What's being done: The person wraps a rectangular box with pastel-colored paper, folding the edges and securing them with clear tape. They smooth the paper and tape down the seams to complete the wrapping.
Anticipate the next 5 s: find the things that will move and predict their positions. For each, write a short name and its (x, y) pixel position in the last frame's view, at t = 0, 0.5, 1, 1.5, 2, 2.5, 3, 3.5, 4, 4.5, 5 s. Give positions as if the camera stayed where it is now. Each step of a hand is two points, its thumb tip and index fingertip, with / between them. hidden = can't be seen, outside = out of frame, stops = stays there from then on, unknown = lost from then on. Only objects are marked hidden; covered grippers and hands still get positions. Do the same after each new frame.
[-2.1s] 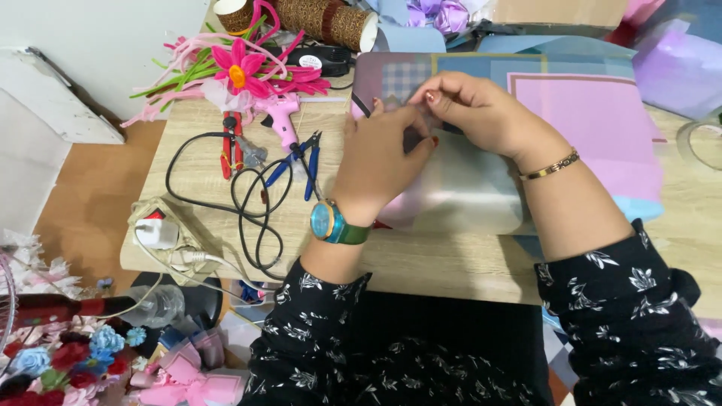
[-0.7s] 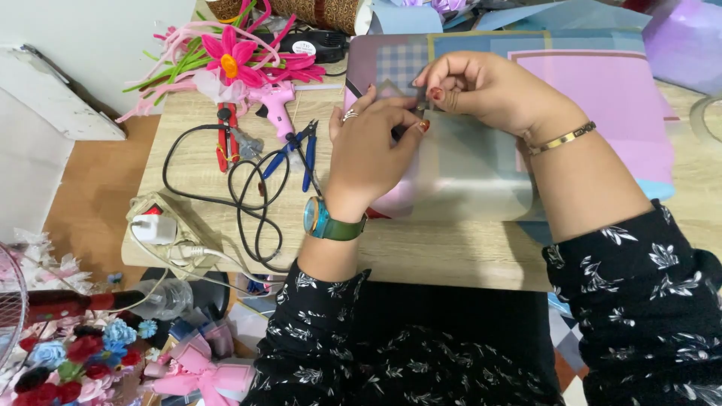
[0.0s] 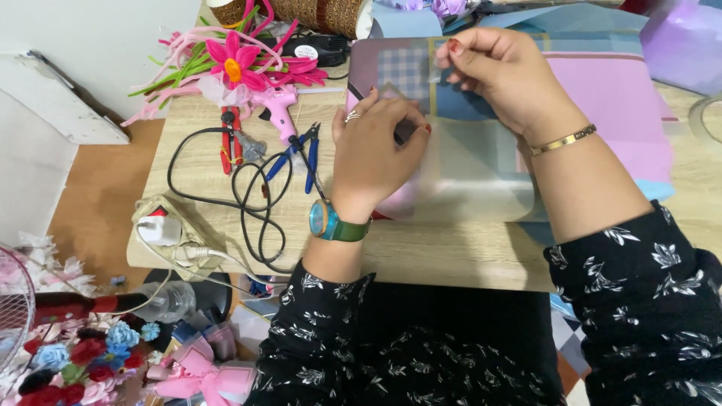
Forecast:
box wrapped in pastel patchwork paper: (502, 130) (497, 127) (476, 130) stops
small piece of clear tape: hidden hidden (676, 226) (683, 214) (678, 231) (676, 232) (695, 250) (682, 257) (682, 247) (681, 247) (691, 250)
left hand: (419, 132)/(423, 132) (439, 133)/(422, 128) (656, 260)/(674, 260) (640, 241)/(652, 243) (644, 247)/(658, 231) (662, 235)/(672, 219) (687, 249)/(697, 250) (675, 257)/(678, 245) (670, 240)/(683, 240) (680, 244)/(673, 236) (681, 248)/(684, 244)
right hand: (447, 51)/(442, 57) outside (706, 240)/(700, 228) (681, 221)/(689, 213) (695, 231)/(704, 219) (691, 246)/(702, 220) (708, 254)/(718, 240) (697, 257)/(715, 243) (688, 255)/(715, 245) (683, 256)/outside (701, 259)/outside

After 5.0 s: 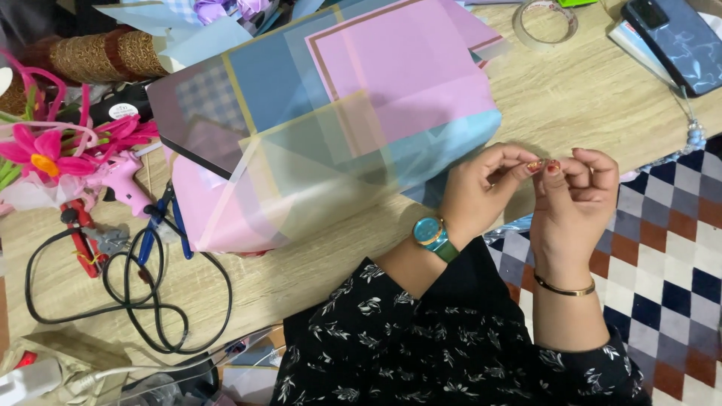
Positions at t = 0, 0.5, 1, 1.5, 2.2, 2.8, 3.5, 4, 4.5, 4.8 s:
small piece of clear tape: (543, 165) (541, 167) (542, 168) (541, 169) (539, 159) (541, 170) (547, 176) (534, 164) (576, 103) (552, 127)
left hand: (532, 168)/(534, 162) (533, 168)/(537, 161) (528, 171)/(524, 156) (529, 170)/(532, 169) (526, 170)/(528, 150) (539, 180)/(522, 157) (537, 180)/(519, 156) (521, 184)/(530, 160) (348, 175)/(308, 135) (334, 172)/(272, 133)
right hand: (553, 169)/(576, 157) (550, 171)/(571, 161) (551, 172)/(574, 160) (550, 166)/(578, 162) (547, 172)/(574, 153) (542, 174)/(615, 148) (552, 182)/(609, 153) (534, 168)/(547, 155) (585, 110)/(574, 104) (568, 131)/(567, 129)

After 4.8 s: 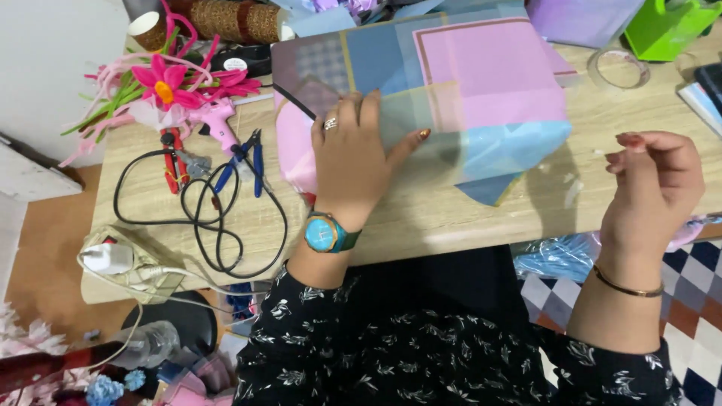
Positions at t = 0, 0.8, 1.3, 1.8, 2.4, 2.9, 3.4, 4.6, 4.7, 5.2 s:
small piece of clear tape: (618, 140) (360, 87) hidden hidden hidden hidden hidden hidden hidden hidden
left hand: (420, 134)/(375, 93) (326, 121)/(336, 81) (340, 131)/(351, 127) (356, 138)/(351, 161) (347, 135)/(353, 146) (352, 142)/(345, 141) stops
right hand: (632, 146)/(632, 143) (377, 120)/(360, 85) (391, 106)/(374, 108) (395, 98)/(385, 98) (401, 152)/(393, 143) (380, 159)/(372, 150) (380, 157)/(376, 155) (378, 160)/(368, 160) (377, 160)/(367, 162) (383, 160)/(376, 164)

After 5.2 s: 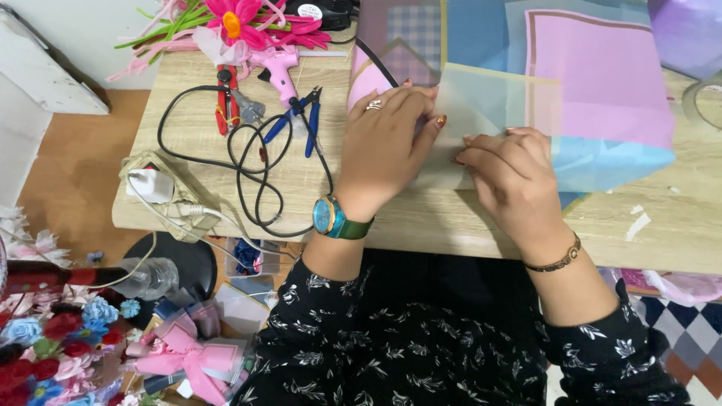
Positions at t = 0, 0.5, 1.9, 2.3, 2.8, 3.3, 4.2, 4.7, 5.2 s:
left hand: (439, 126)/(429, 123) (439, 125)/(429, 122) (439, 127)/(430, 125) (440, 127)/(430, 125) (448, 142)/(458, 137) (444, 148)/(454, 145) (435, 150)/(442, 124) (432, 149)/(440, 124) (441, 144)/(435, 123)
right hand: (468, 149)/(459, 153) (460, 146)/(457, 149) (462, 144)/(463, 149) (468, 146)/(462, 154) (470, 176)/(501, 152) (468, 175)/(496, 154) (457, 147)/(458, 143) (462, 136)/(462, 143) (465, 153)/(467, 136)

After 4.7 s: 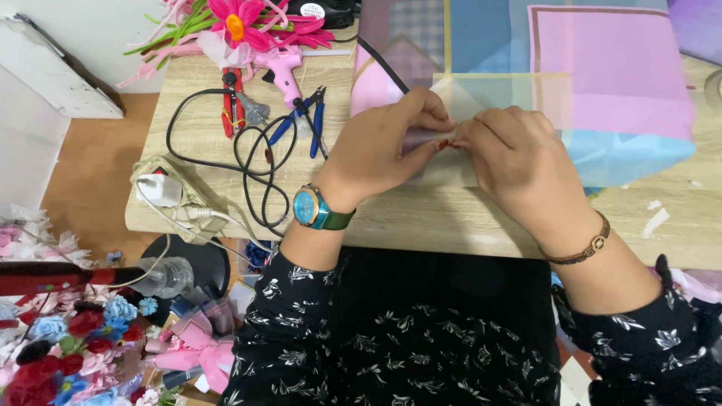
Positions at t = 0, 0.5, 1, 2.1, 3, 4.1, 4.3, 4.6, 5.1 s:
small piece of clear tape: hidden hidden hidden hidden hidden (457, 176) (456, 184) (453, 194) (526, 205)
right hand: (467, 133)/(467, 141) (470, 151)/(472, 134) (478, 135)/(460, 141) (462, 145)/(463, 142) (466, 158)/(469, 146) (459, 175)/(460, 180) (458, 182)/(458, 188) (457, 195)/(457, 202) (536, 208)/(540, 203)

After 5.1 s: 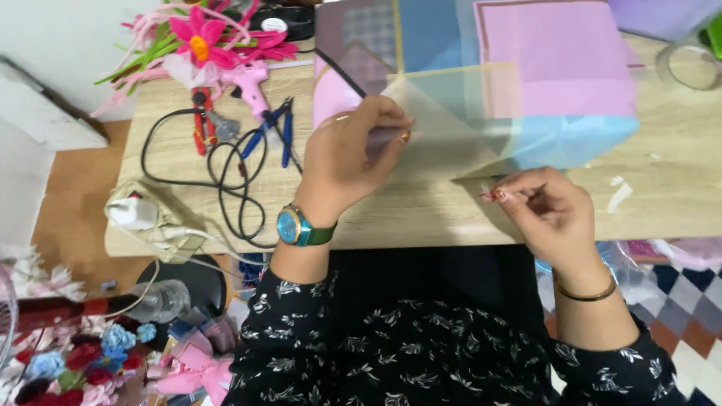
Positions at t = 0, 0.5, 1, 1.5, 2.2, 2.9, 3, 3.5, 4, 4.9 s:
small piece of clear tape: (487, 194) (712, 174) (655, 151) (653, 145) (638, 172) hidden hidden hidden hidden hidden
left hand: (405, 142)/(398, 118) (636, 231)/(627, 239) (626, 210)/(637, 183) (624, 214)/(631, 185) (621, 177)/(649, 163) (645, 199)/(654, 180) (655, 230)/(677, 219) (444, 155)/(433, 128) (424, 146)/(419, 145) (405, 150)/(403, 136)
right hand: (497, 196)/(500, 191) (708, 172)/outside (658, 159)/(661, 152) (658, 152)/(666, 146) (642, 170)/(672, 160) (704, 173)/(686, 179) (690, 153)/(668, 181) (675, 153)/(677, 142) (677, 157)/(676, 148) (517, 136)/(522, 132)

